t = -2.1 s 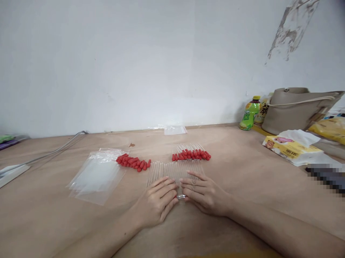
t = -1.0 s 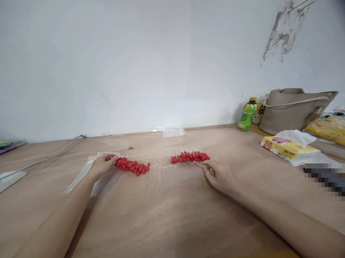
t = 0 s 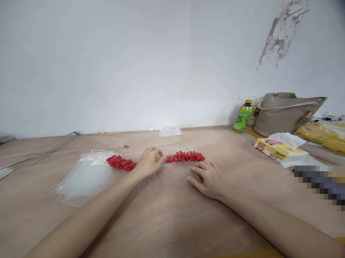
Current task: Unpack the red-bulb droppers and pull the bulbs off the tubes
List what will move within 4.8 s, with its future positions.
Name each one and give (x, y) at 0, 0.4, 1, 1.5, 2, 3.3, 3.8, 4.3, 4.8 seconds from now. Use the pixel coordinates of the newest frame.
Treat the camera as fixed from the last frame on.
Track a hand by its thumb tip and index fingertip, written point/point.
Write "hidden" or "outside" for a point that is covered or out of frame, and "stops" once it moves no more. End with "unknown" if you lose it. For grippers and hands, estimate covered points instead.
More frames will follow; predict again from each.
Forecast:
red rubber bulb: (168, 160) (164, 159) (157, 158) (160, 185) (166, 190) (168, 198) (142, 178) (123, 164) (109, 153)
clear glass dropper tube: hidden hidden (163, 149) (176, 180) (175, 188) (177, 197) (201, 159) (200, 167) (196, 172)
left hand: (163, 156)/(161, 157) (168, 156)/(164, 159) (157, 160)/(156, 161) (161, 186)/(162, 184) (168, 192)/(170, 188) (167, 200)/(172, 197) (132, 165)/(135, 159) unknown
right hand: (190, 178)/(189, 170) (195, 169)/(191, 169) (197, 166)/(194, 164) (196, 169)/(190, 161) (179, 189)/(176, 186) (185, 199)/(178, 196) (204, 162)/(201, 164) (206, 170)/(199, 167) (203, 174)/(197, 173)

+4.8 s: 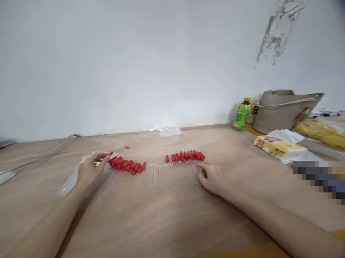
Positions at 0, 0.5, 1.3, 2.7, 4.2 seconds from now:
red rubber bulb: (167, 159) (167, 159) hidden hidden (119, 160)
clear glass dropper tube: (167, 150) (167, 150) (165, 149) hidden (202, 164)
left hand: (110, 157)/(108, 156) (108, 154)/(107, 153) (164, 155)/(160, 160) (170, 200)/(177, 192) (119, 164)/(123, 157)
right hand: (204, 173)/(197, 172) (202, 165)/(197, 166) (204, 162)/(199, 163) (179, 198)/(174, 196) (209, 168)/(203, 169)

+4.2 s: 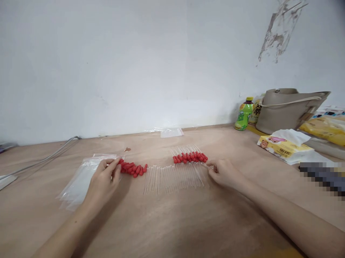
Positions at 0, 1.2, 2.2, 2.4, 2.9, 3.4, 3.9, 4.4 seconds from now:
red rubber bulb: (175, 159) (175, 159) (162, 175) (165, 191) (170, 194) (170, 198) (170, 201) (104, 155)
clear glass dropper tube: hidden hidden (172, 164) (178, 184) (177, 193) (175, 197) (177, 200) (192, 164)
left hand: (120, 166)/(124, 159) (128, 159)/(127, 159) (163, 177)/(160, 177) (162, 195)/(162, 193) (171, 197)/(176, 191) (171, 201)/(177, 195) (168, 204)/(173, 200) (106, 158)/(108, 154)
right hand: (212, 169)/(205, 171) (206, 167)/(201, 168) (201, 169)/(197, 159) (185, 189)/(180, 175) (180, 194)/(175, 189) (179, 198)/(174, 197) (186, 201)/(178, 198) (197, 167)/(191, 162)

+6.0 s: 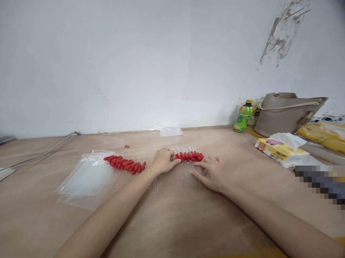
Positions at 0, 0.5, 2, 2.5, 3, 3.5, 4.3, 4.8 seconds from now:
red rubber bulb: (174, 157) (164, 159) hidden hidden (161, 201) hidden hidden hidden
clear glass dropper tube: hidden (170, 150) (170, 191) (170, 194) (169, 199) (191, 165) (204, 174) hidden
left hand: (181, 160)/(174, 162) (163, 163)/(161, 166) (166, 193)/(171, 189) (164, 197)/(169, 194) (161, 202)/(166, 199) (132, 165)/(137, 164) (155, 160)/(149, 161) (186, 163)/(184, 155)
right hand: (193, 172)/(194, 166) (198, 166)/(196, 159) (173, 193)/(169, 191) (175, 197)/(170, 193) (179, 200)/(171, 197) (192, 168)/(187, 165) (210, 170)/(205, 170) (201, 185)/(199, 170)

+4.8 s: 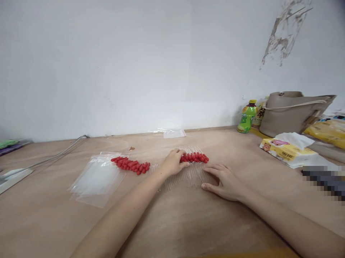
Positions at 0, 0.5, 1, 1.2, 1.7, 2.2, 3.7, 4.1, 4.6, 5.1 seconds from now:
red rubber bulb: (179, 158) (181, 157) (177, 149) (170, 148) (158, 181) (164, 192) (157, 185) hidden hidden hidden
clear glass dropper tube: hidden hidden hidden hidden (172, 177) (176, 189) (187, 171) (191, 164) (190, 173) hidden
left hand: (189, 163)/(187, 156) (187, 159)/(186, 156) (179, 150)/(179, 148) (169, 149)/(173, 148) (156, 185)/(160, 180) (166, 193)/(171, 186) (155, 184)/(159, 182) (129, 157)/(133, 151) (145, 158)/(145, 163) (150, 155)/(151, 157)
right hand: (204, 185)/(202, 170) (204, 184)/(200, 168) (204, 182)/(201, 166) (205, 180)/(201, 164) (177, 187)/(173, 175) (179, 184)/(178, 186) (191, 173)/(186, 169) (194, 167)/(191, 167) (191, 171)/(189, 170) (189, 172)/(191, 170)

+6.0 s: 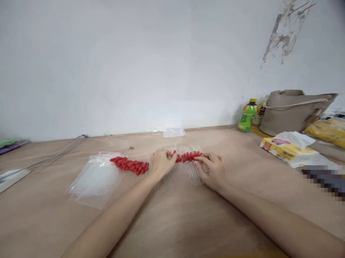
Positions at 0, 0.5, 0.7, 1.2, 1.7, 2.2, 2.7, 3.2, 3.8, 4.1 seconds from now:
red rubber bulb: (174, 153) (167, 185) (168, 187) (168, 190) (169, 193) (157, 179) (115, 153) (112, 157) hidden hidden
clear glass dropper tube: (176, 145) (178, 182) (179, 184) (176, 188) (176, 192) (189, 167) (194, 166) (194, 173) hidden hidden
left hand: (175, 155)/(172, 159) (165, 187)/(164, 186) (167, 188)/(167, 184) (172, 190)/(176, 186) (171, 194)/(174, 193) (156, 181)/(160, 176) (118, 155)/(114, 149) (122, 156)/(119, 157) (164, 157)/(161, 158) (178, 155)/(173, 161)
right hand: (197, 162)/(196, 159) (182, 188)/(178, 179) (181, 185)/(179, 182) (179, 189)/(175, 186) (182, 193)/(178, 191) (193, 169)/(188, 165) (197, 168)/(194, 169) (189, 176)/(191, 172) (196, 163)/(196, 166) (198, 161)/(197, 164)

